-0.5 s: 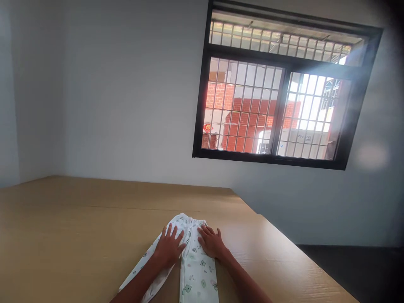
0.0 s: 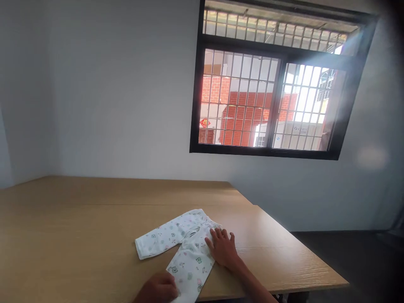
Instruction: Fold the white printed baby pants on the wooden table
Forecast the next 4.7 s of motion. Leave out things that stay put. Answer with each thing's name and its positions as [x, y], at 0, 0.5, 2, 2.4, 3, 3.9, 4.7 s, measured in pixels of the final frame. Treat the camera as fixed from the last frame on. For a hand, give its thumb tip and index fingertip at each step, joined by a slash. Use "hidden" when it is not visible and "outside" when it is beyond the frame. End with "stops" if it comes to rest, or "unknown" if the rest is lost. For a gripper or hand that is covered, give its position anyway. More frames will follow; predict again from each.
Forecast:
white printed baby pants: [186, 246] [184, 259] [191, 271] [190, 260] [190, 261] [188, 258] [188, 266]
left hand: [173, 296]/[177, 294] [132, 259]/[131, 258] [184, 274]/[189, 256] unknown

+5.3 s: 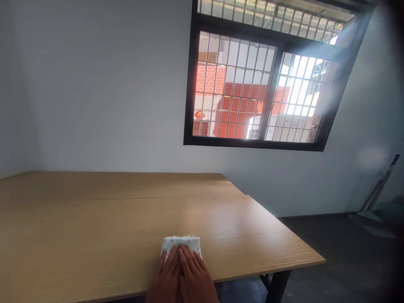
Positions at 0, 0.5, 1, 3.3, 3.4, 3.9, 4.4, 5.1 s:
white printed baby pants: [181, 251] [180, 248] [180, 258] [197, 266] [185, 243] [193, 242] [192, 241] [184, 251]
left hand: [177, 275]/[189, 252] [152, 270]/[153, 242] [169, 259]/[174, 243] unknown
right hand: [186, 275]/[176, 249] [201, 258]/[203, 242] [191, 239]/[189, 240] [230, 226]/[249, 227] [208, 189]/[215, 188] [199, 223]/[193, 215] [195, 215]/[193, 208] [205, 246]/[209, 239]

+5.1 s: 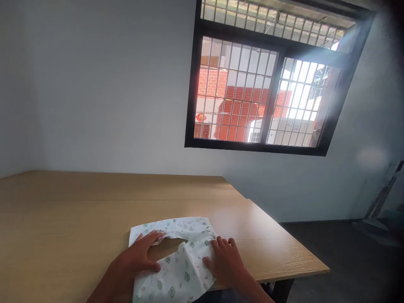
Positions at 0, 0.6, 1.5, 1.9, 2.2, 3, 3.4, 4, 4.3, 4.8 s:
white printed baby pants: [183, 257] [178, 254] [171, 241] [173, 241] [171, 242] [170, 264] [171, 265] [167, 258] [173, 256] [177, 255]
left hand: [157, 268]/[163, 233] [142, 266]/[150, 237] [141, 218]/[132, 229] [163, 247]/[165, 235] [177, 244]/[179, 233] [143, 248]/[138, 250] [142, 247]/[142, 247] [185, 278]/[187, 251] [167, 266]/[170, 246] [163, 256]/[160, 239]
right hand: [206, 253]/[210, 245] [208, 237]/[202, 230] [214, 210]/[215, 214] [208, 229]/[204, 231] [190, 236]/[188, 232] [211, 232]/[215, 239] [214, 233]/[212, 234] [202, 235]/[197, 227] [176, 250]/[176, 234] [197, 245]/[197, 236]

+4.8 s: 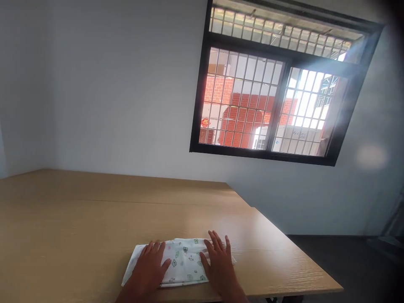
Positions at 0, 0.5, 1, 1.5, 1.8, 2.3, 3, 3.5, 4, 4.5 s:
white printed baby pants: [180, 262] [185, 259] [185, 262] [187, 280] [195, 255] [184, 268] [173, 252] [176, 270] [182, 263] [174, 271]
left hand: [167, 261]/[164, 244] [172, 281]/[167, 288] [176, 267]/[180, 250] [169, 262]/[170, 257] [179, 217]/[177, 216] [190, 299]/[194, 281] [166, 259]/[173, 255] outside/[176, 270] [166, 261]/[166, 255] [164, 258]/[161, 245]
right hand: [201, 252]/[201, 243] [189, 254]/[185, 235] [196, 268]/[191, 252] [203, 259]/[201, 258] [201, 218]/[199, 218] [189, 259]/[181, 248] [184, 284]/[184, 268] [179, 301]/[173, 283] [196, 248]/[193, 247] [186, 253]/[184, 249]

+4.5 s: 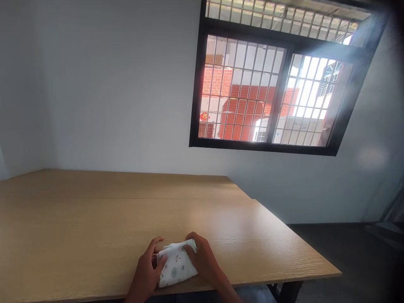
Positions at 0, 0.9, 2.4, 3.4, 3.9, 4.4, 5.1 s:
white printed baby pants: [177, 263] [182, 256] [184, 265] [184, 269] hidden hidden [189, 245]
left hand: [167, 252]/[164, 239] [165, 286]/[183, 256] [173, 263]/[175, 250] [172, 263]/[177, 250] unknown
right hand: [189, 246]/[186, 242] [183, 284]/[179, 255] [197, 234]/[191, 247] [172, 247]/[183, 254] [208, 301]/[202, 295] unknown

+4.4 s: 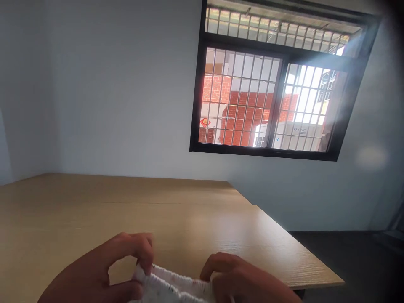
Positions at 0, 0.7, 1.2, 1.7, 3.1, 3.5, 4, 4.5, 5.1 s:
white printed baby pants: hidden [188, 249] [187, 243] [185, 262] [181, 240] [179, 240] [180, 269] [181, 260] [177, 262]

